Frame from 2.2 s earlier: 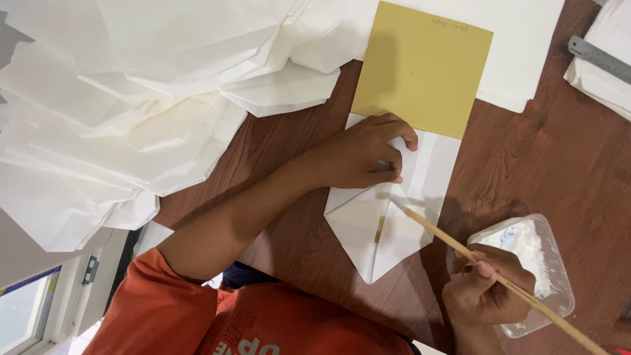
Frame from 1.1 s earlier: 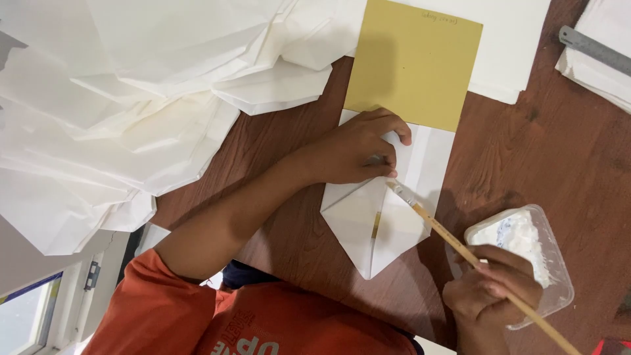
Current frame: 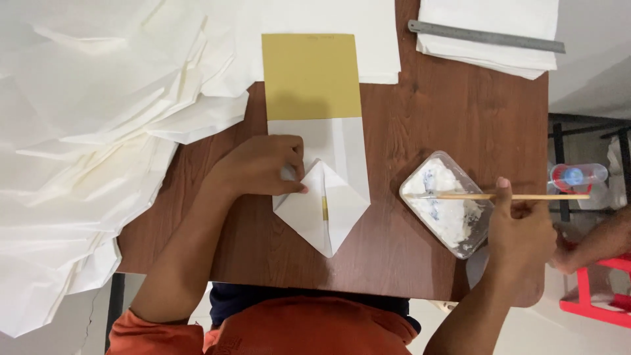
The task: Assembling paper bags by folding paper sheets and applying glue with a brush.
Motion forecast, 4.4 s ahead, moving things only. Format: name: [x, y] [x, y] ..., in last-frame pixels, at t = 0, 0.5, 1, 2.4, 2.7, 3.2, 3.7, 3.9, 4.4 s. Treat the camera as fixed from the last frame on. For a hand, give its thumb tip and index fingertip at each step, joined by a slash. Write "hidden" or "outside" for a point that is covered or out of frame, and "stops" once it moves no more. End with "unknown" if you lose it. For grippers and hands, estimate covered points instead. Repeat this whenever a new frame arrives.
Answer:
left hand: [303, 189]/[293, 185] [298, 186]/[293, 185] [294, 186]/[292, 185] [285, 186]/[291, 186] [287, 186]/[292, 187] [296, 188]/[290, 187] [297, 189]/[288, 171] stops
right hand: [507, 180]/[516, 206] [368, 204]/[370, 196] [337, 185]/[339, 178] [330, 198]/[329, 203] [334, 206]/[327, 207] [325, 211]/[333, 210] [346, 185]/[353, 183] [348, 183]/[353, 182] [326, 210]/[336, 181]

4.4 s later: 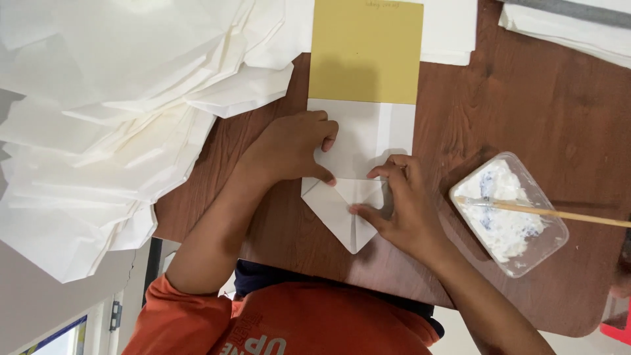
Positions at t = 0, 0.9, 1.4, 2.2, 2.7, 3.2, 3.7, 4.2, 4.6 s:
white paper bag with yellow card insert: [359, 163] [358, 167] [364, 171] [364, 189] [369, 178] [370, 160] [362, 164] stops
left hand: [330, 181]/[322, 155] [340, 164]/[314, 110] [347, 152]/[318, 103] [323, 234]/[327, 210] [355, 205]/[353, 193] [336, 232]/[343, 221] [334, 228]/[335, 222] [335, 221]/[333, 219] [336, 212]/[335, 213]
right hand: [358, 205]/[373, 175] [388, 190]/[386, 176] [378, 203]/[375, 191] [350, 277]/[345, 268] [615, 284]/[601, 291] [355, 241]/[361, 249] [352, 239]/[357, 236] [372, 227]/[372, 225] [371, 214]/[374, 215]

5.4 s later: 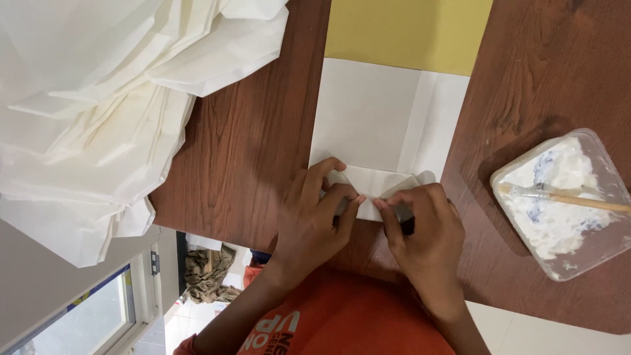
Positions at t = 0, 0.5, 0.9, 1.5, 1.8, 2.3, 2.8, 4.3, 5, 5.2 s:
wooden glue brush: [606, 206] [606, 206] [606, 206] [606, 206] [606, 206] [606, 206] [606, 206] outside outside outside
clear plastic glue tub: [565, 203] [565, 203] [565, 203] [565, 203] [565, 203] [565, 203] [565, 203] [561, 213] [566, 214] [570, 217]
left hand: [357, 190]/[351, 196] [368, 188]/[344, 189] [364, 189]/[344, 192] [342, 215]/[350, 192] [341, 215]/[351, 201] [349, 242]/[351, 203] [476, 246]/[500, 188] [514, 235]/outside [511, 230]/outside [515, 233]/outside
right hand: [380, 202]/[395, 203] [376, 198]/[403, 192] [374, 202]/[404, 188] [382, 208]/[402, 182] [375, 255]/[379, 230] [443, 286]/[439, 274] outside outside outside outside

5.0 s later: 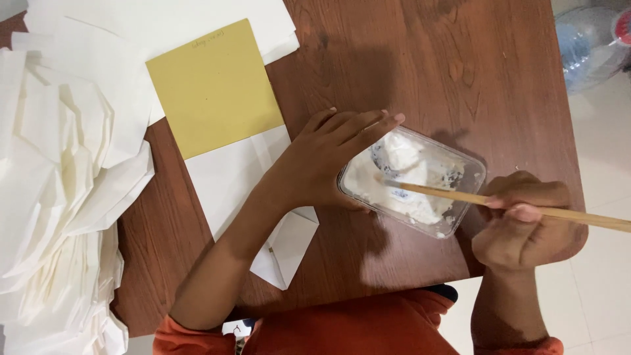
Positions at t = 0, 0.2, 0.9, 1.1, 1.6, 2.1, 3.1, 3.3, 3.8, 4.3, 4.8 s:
wooden glue brush: [518, 207] [517, 205] [531, 207] [535, 207] [522, 193] [408, 284] [400, 286] [389, 279] [414, 265] [399, 305] [417, 293]
left hand: [373, 214]/[396, 120] [375, 216]/[397, 121] [375, 212]/[396, 120] [373, 211]/[395, 121] [364, 220]/[384, 111] [280, 231]/[252, 146] [272, 243]/[247, 152] [273, 244]/[249, 151] [271, 245]/[248, 152] [266, 247]/[247, 152] [263, 247]/[246, 153]
right hand: [529, 208]/[497, 201] [550, 213]/[532, 203] [574, 207]/[539, 206] [579, 203]/[540, 204] [548, 213]/[544, 230] [371, 303]/[403, 313] [343, 308]/[340, 301] [340, 318]/[347, 301] [388, 269]/[361, 295] [371, 329]/[378, 336] [396, 311]/[391, 314]

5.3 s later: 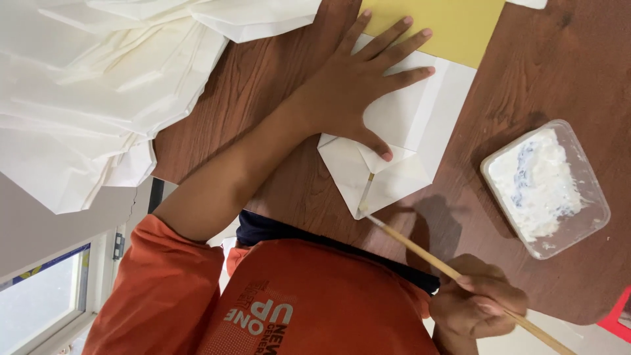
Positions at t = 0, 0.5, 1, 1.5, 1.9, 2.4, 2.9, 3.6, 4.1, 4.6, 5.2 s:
wooden glue brush: [468, 284] [506, 290] [507, 274] outside outside outside outside [529, 266] [458, 247] [462, 255] [465, 245]
left hand: [393, 170]/[433, 68] [393, 169]/[432, 70] [392, 170]/[431, 71] [394, 158]/[440, 68] [390, 159]/[441, 72] [391, 160]/[440, 72] [396, 161]/[444, 72] [397, 156]/[424, 58] [395, 159]/[423, 58] stops
right hand: [488, 304]/[476, 284] [515, 294]/[494, 279] [491, 267]/[466, 250] outside outside outside outside [580, 280]/[579, 278] [502, 272]/[501, 274] [517, 285]/[490, 273] [483, 259]/[474, 247]

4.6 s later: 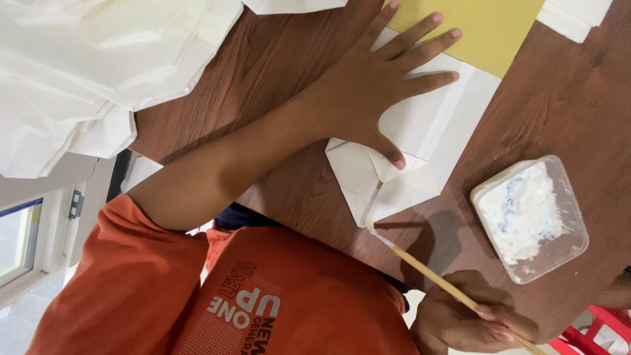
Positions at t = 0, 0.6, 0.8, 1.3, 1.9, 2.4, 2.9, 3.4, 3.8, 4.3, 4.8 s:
wooden glue brush: [468, 301] [469, 288] [459, 282] [472, 289] [579, 277] [558, 247] stops
left hand: [405, 180]/[456, 74] [404, 179]/[457, 74] [404, 180]/[457, 76] [405, 181]/[456, 77] [385, 189]/[457, 73] [380, 187]/[450, 77] [383, 188]/[449, 77] [381, 183]/[386, 156] [363, 199]/[358, 195] [370, 191]/[365, 189] [376, 180]/[373, 176]
right hand: [515, 337]/[487, 318] [483, 303]/[471, 284] [472, 289]/[461, 281] [488, 294]/[477, 283] [627, 290]/[626, 294] [421, 264]/[425, 266] [369, 232]/[372, 229] [388, 219]/[388, 221] [398, 216]/[409, 209] [404, 204]/[411, 202] [401, 189]/[406, 191]

